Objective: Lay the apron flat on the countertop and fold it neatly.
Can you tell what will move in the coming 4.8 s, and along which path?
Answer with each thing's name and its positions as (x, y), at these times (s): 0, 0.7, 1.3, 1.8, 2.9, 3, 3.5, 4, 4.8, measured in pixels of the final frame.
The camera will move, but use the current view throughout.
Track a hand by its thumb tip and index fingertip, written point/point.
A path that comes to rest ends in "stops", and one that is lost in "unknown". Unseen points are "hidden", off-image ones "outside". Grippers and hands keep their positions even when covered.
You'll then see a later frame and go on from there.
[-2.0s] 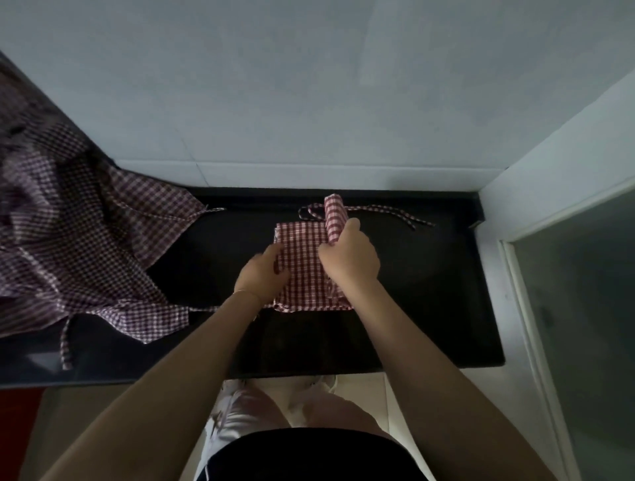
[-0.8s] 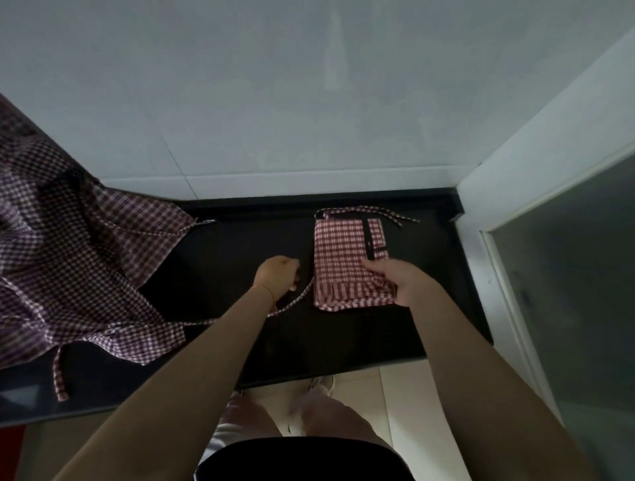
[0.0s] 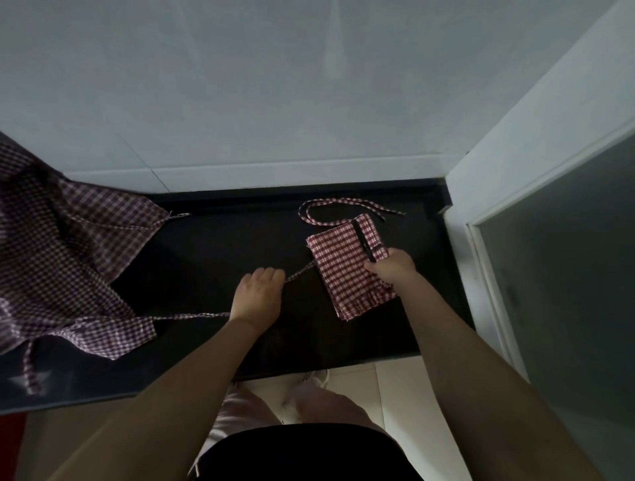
red and white checkered apron: (350, 267) (336, 286) (343, 229) (339, 270) (333, 272) (332, 272) (328, 280) (277, 254) (129, 183)
left hand: (280, 286)/(280, 284) (311, 273)/(308, 271) (316, 246)/(330, 231) (316, 278)/(320, 272) (321, 247)/(304, 236) (320, 241)/(302, 225) (340, 266)/(326, 268) (277, 240)/(293, 232) (149, 186)/(62, 172)
right hand: (365, 262)/(370, 260) (339, 283)/(347, 273) (348, 247)/(346, 228) (363, 287)/(360, 272) (334, 270)/(346, 255) (335, 271)/(351, 258) (332, 273)/(337, 279) (271, 257)/(287, 244) (160, 146)/(145, 131)

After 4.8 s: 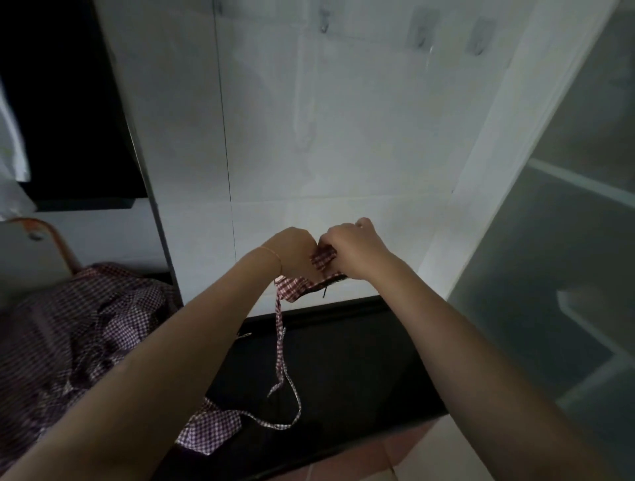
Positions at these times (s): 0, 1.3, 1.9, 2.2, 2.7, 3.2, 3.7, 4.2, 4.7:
red and white checkered apron: (317, 270) (316, 221) (297, 242) (301, 256) (320, 225) (292, 254) (305, 292) (301, 293) (287, 272)
left hand: (324, 270)/(299, 268) (296, 227)/(309, 209) (281, 239)/(287, 232) (287, 244)/(297, 242) (308, 231)/(310, 214) (291, 245)/(288, 232) (314, 276)/(311, 275) (311, 271)/(304, 270) (292, 258)/(282, 255)
right hand: (332, 256)/(322, 254) (342, 221)/(336, 236) (353, 228)/(360, 242) (315, 247)/(322, 263) (335, 251)/(341, 253) (305, 246)/(301, 259) (302, 247)/(313, 246) (307, 236)/(320, 226) (335, 232)/(334, 236)

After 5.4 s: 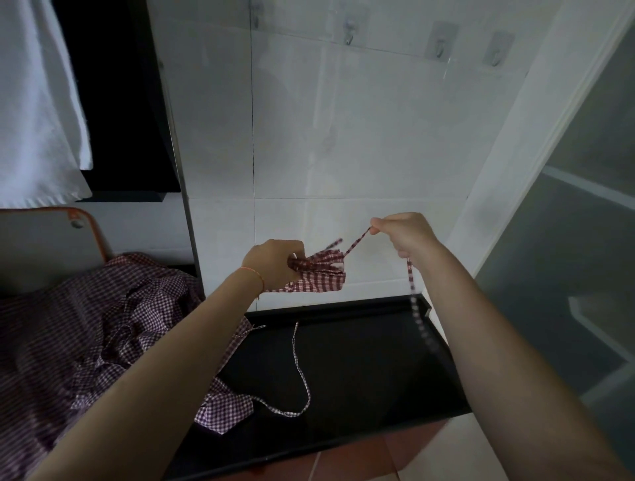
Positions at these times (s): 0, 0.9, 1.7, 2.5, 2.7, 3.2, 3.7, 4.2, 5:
red and white checkered apron: (308, 273) (320, 309) (316, 296) (365, 353) (371, 357) (376, 353) (384, 350) stops
left hand: (299, 268)/(300, 259) (324, 293)/(329, 292) (323, 276)/(313, 276) (358, 342)/(360, 337) (367, 348)/(370, 346) (370, 339)/(373, 337) (379, 337)/(383, 335) (383, 332)/(386, 337) (383, 333)/(388, 334)
right hand: (374, 219)/(373, 231) (333, 280)/(335, 293) (341, 254)/(339, 254) (367, 337)/(365, 338) (373, 345)/(368, 343) (377, 339)/(372, 341) (383, 330)/(381, 330) (389, 331)/(386, 332) (379, 340)/(379, 339)

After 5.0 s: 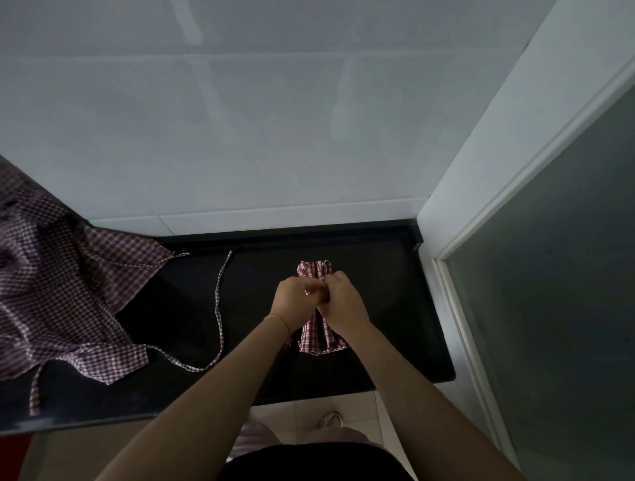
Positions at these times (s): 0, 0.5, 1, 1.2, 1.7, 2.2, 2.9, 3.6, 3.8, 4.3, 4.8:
red and white checkered apron: (319, 307) (317, 306) (315, 303) (313, 302) (319, 303) (315, 302) (313, 303) (308, 303) stops
left hand: (321, 289)/(330, 290) (317, 287)/(326, 285) (326, 288)/(325, 285) (314, 286)/(316, 283) (313, 286)/(314, 285) (293, 295)/(295, 294) (310, 290)/(304, 298) (307, 293)/(310, 295) (304, 294)/(310, 293) (311, 292)/(317, 288) (316, 294)/(315, 299)
right hand: (320, 294)/(319, 292) (318, 290)/(314, 290) (322, 288)/(318, 288) (324, 299)/(317, 289) (332, 290)/(329, 290) (348, 296)/(342, 294) (322, 293)/(321, 292) (324, 296)/(322, 295) (321, 298)/(319, 297) (313, 295)/(313, 295) (308, 277)/(304, 284)

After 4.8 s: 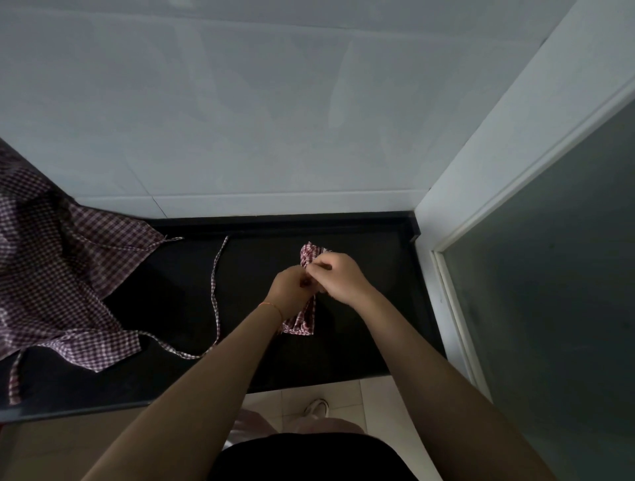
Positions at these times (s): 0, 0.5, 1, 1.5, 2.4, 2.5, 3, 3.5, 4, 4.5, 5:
left hand: (317, 282)/(317, 287) (311, 280)/(317, 278) (311, 280)/(313, 277) (309, 274)/(310, 274) (299, 276)/(304, 277) (300, 275)/(304, 278) (307, 280)/(305, 282) (310, 277)/(310, 281) (308, 280)/(308, 282) (300, 284)/(301, 287) (295, 289)/(291, 291)
right hand: (311, 265)/(306, 272) (324, 268)/(322, 265) (309, 279)/(307, 269) (311, 279)/(310, 276) (311, 280)/(309, 275) (310, 279)/(310, 276) (316, 277)/(309, 283) (313, 278)/(317, 287) (315, 278)/(315, 288) (314, 281)/(316, 278) (316, 276)/(316, 276)

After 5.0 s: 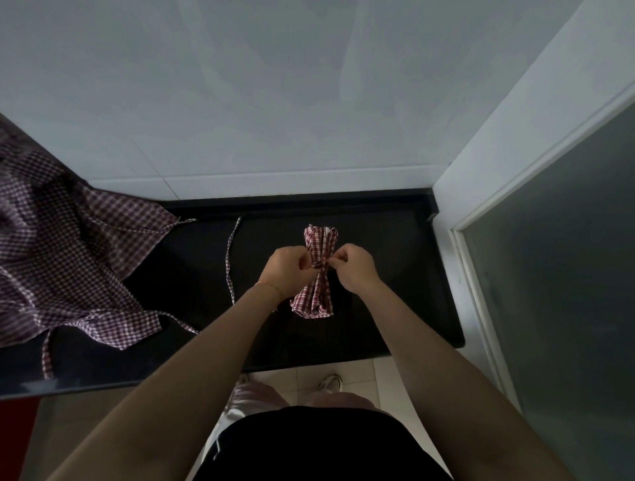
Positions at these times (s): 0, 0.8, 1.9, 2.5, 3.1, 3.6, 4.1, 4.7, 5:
left hand: (309, 270)/(306, 272) (326, 264)/(336, 259) (314, 263)/(323, 268) (315, 263)/(321, 263) (308, 263)/(303, 272) (308, 263)/(306, 271) (315, 260)/(322, 252) (318, 268)/(327, 265) (316, 255)/(322, 253)
right hand: (330, 257)/(331, 257) (331, 260)/(331, 273) (322, 262)/(322, 271) (315, 260)/(315, 272) (319, 265)/(317, 259) (318, 259)/(318, 264) (318, 253)/(321, 267) (319, 248)/(317, 262) (316, 242)/(315, 253)

